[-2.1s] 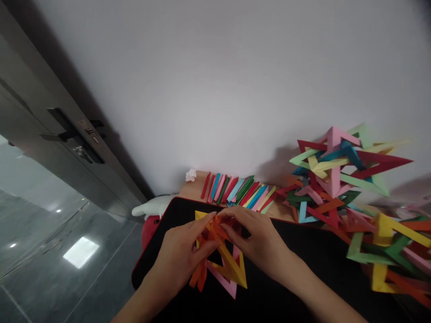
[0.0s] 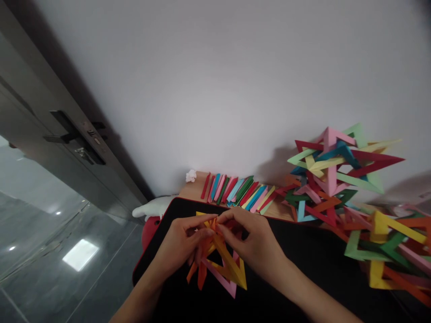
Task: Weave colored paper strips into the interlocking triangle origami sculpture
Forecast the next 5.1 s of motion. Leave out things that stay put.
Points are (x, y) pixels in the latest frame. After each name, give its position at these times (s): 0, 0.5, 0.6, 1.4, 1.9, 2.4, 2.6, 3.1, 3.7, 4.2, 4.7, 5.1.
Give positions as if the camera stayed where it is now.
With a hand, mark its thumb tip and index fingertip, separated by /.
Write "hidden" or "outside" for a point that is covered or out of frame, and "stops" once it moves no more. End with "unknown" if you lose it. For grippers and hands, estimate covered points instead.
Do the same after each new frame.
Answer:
left hand: (215, 230)/(220, 217) (216, 230)/(220, 217) (216, 230)/(219, 217) (215, 231)/(219, 219) (214, 228)/(220, 218) (215, 228)/(221, 218) (215, 229)/(221, 219) (215, 231)/(220, 220) (216, 232)/(221, 222) (220, 234)/(221, 223) (219, 232)/(221, 223) (218, 232)/(222, 226)

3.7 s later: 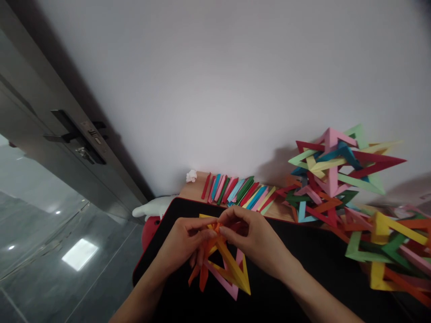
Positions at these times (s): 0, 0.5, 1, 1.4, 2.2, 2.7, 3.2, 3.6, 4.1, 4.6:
left hand: (217, 232)/(222, 223) (221, 234)/(222, 223) (220, 233)/(222, 224) (220, 232)/(223, 226) (223, 232)/(222, 231) (222, 234)/(220, 235) (216, 233)/(215, 233) (217, 234)/(219, 231) (218, 236)/(220, 234) (219, 238)/(221, 236)
right hand: (221, 229)/(220, 228) (223, 230)/(221, 229) (221, 228)/(219, 231) (222, 231)/(221, 232) (224, 232)/(221, 233) (222, 234)/(219, 235) (223, 239)/(216, 238) (226, 242)/(217, 245) (221, 242)/(217, 243) (218, 240)/(217, 241)

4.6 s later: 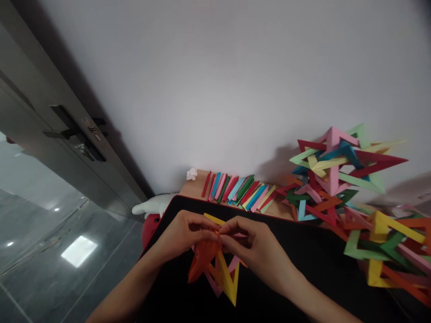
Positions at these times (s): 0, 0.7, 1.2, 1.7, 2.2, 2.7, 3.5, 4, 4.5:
pink, yellow and orange interlocking triangle origami sculpture: (216, 257) (214, 257) (212, 257) (213, 258) (215, 258) (214, 261) (211, 251) stops
left hand: (220, 235)/(222, 234) (220, 235)/(222, 234) (218, 235)/(221, 234) (220, 233)/(222, 233) (220, 237)/(224, 237) (221, 237)/(224, 236) (217, 244)/(223, 234) (211, 240)/(215, 232) (211, 241)/(213, 234)
right hand: (220, 237)/(219, 238) (221, 235)/(219, 240) (220, 235)/(216, 239) (221, 234)/(216, 236) (222, 236)/(219, 240) (224, 238)/(219, 239) (218, 242)/(213, 246) (216, 238)/(211, 241) (222, 243)/(217, 248)

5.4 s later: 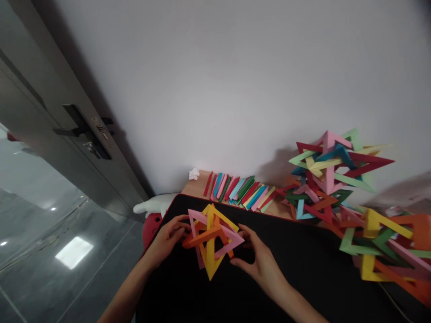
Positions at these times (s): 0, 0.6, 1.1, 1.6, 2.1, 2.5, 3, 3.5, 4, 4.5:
pink, yellow and orange interlocking triangle origami sculpture: (213, 240) (220, 234) (225, 225) (207, 209) (209, 208) (220, 230) (221, 240) stops
left hand: (188, 226)/(191, 217) (191, 222)/(197, 225) (207, 237)/(213, 235) (200, 213)/(199, 194) (193, 198)/(194, 192) (213, 236)/(205, 204) (224, 250)/(225, 235) (223, 236)/(220, 233) (218, 233)/(216, 230) (221, 234)/(218, 230)
right hand: (234, 258)/(240, 226) (231, 254)/(234, 237) (241, 230)/(234, 227) (248, 217)/(241, 210) (231, 239)/(231, 228) (237, 254)/(238, 215) (230, 241)/(221, 234) (227, 235)/(227, 233) (226, 235)/(224, 232) (222, 234)/(223, 231)

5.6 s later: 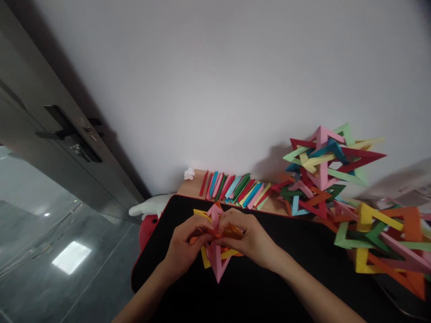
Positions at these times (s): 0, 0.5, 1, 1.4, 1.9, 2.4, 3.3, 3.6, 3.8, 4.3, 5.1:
left hand: (212, 235)/(214, 233) (207, 234)/(212, 243) (211, 233)/(213, 236) (211, 233)/(213, 235) (212, 233)/(215, 236) (211, 234)/(215, 236) (211, 233)/(214, 234) (211, 233)/(214, 238) (210, 233)/(213, 237) (213, 236)/(213, 236) (215, 240)/(221, 238)

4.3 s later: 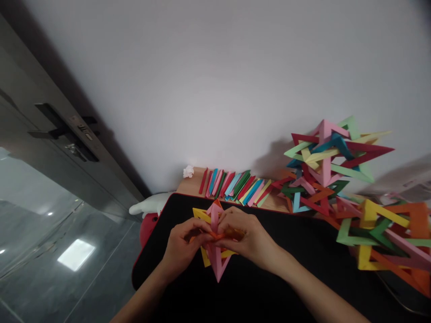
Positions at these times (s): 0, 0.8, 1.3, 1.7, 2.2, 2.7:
left hand: (212, 235)/(212, 236) (214, 240)/(220, 238) (215, 238)/(219, 239) (215, 238)/(220, 239) (208, 229)/(213, 239) (211, 243)/(209, 234)
right hand: (214, 241)/(219, 240) (214, 244)/(223, 236) (218, 235)/(224, 236) (220, 236)/(217, 236) (235, 216)/(230, 211) (236, 234)/(236, 235)

